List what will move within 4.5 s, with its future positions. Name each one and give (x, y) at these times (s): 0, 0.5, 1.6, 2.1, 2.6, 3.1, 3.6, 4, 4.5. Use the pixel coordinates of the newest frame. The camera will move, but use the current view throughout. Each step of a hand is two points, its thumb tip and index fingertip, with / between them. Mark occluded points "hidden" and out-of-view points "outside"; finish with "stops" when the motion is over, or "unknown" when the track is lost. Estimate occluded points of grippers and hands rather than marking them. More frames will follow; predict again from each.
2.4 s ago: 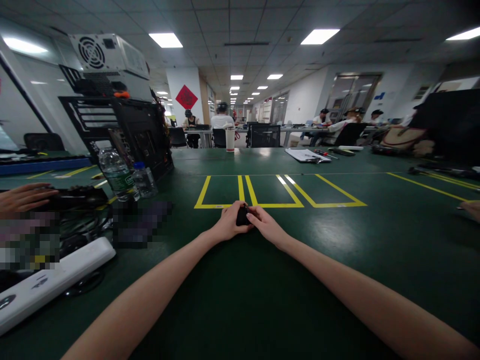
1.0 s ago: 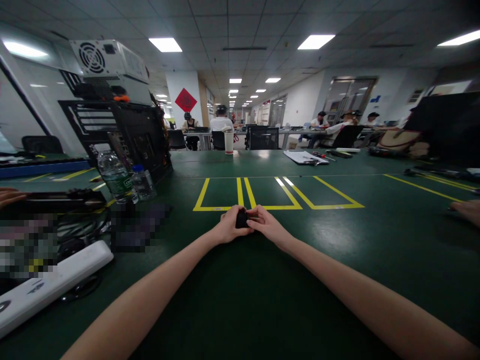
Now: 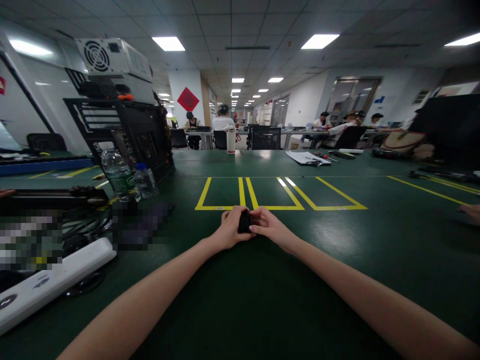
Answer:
black computer mouse: (245, 222) (244, 220) (244, 219) (245, 219) (244, 218) (262, 211) (245, 233) (215, 248) (225, 244)
left hand: (253, 235)/(251, 212) (254, 234)/(251, 211) (254, 232)/(250, 210) (254, 230)/(249, 211) (255, 227)/(249, 210) (269, 217)/(261, 203) (255, 244)/(252, 223) (225, 263)/(225, 236) (236, 256)/(232, 231)
right hand: (251, 227)/(251, 216) (251, 223)/(248, 217) (251, 223)/(248, 215) (254, 220)/(248, 212) (263, 222)/(263, 209) (269, 223)/(265, 209) (258, 241)/(247, 226) (247, 255)/(236, 237) (233, 252)/(228, 233)

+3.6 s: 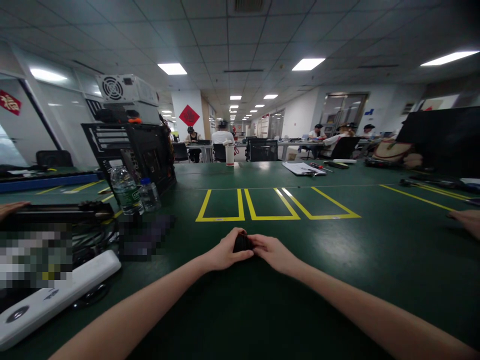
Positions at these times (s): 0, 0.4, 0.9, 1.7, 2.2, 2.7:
black computer mouse: (242, 243) (214, 257) (223, 253) (241, 243) (222, 260) (210, 269)
left hand: (251, 253)/(249, 233) (224, 271)/(223, 245) (234, 264)/(230, 241) (251, 257)/(247, 236) (232, 273)/(230, 247) (217, 286)/(218, 254)
right hand: (254, 250)/(244, 236) (245, 264)/(234, 247) (231, 261)/(226, 243) (247, 254)/(244, 240) (234, 271)/(228, 256) (228, 282)/(218, 262)

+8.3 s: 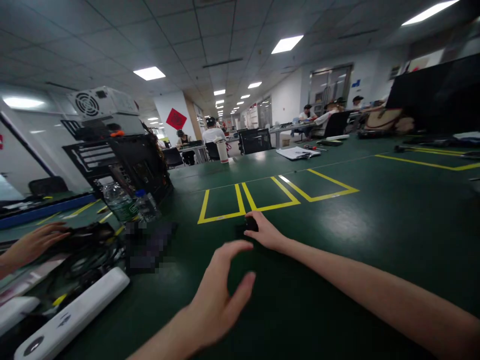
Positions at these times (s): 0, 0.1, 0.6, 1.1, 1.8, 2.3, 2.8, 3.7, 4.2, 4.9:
black computer mouse: (250, 225) (243, 230) (243, 232) (245, 233) (248, 233) stops
left hand: (248, 255)/(244, 228) (253, 251)/(244, 221) (253, 240)/(247, 212) (256, 246)/(251, 218) (254, 245)/(253, 219) stops
right hand: (245, 233)/(243, 218) (246, 235)/(243, 216) (247, 250)/(243, 208) (247, 226)/(247, 207) (252, 234)/(252, 224) (253, 231)/(252, 221) (252, 227)/(252, 223) (254, 235)/(253, 223) stops

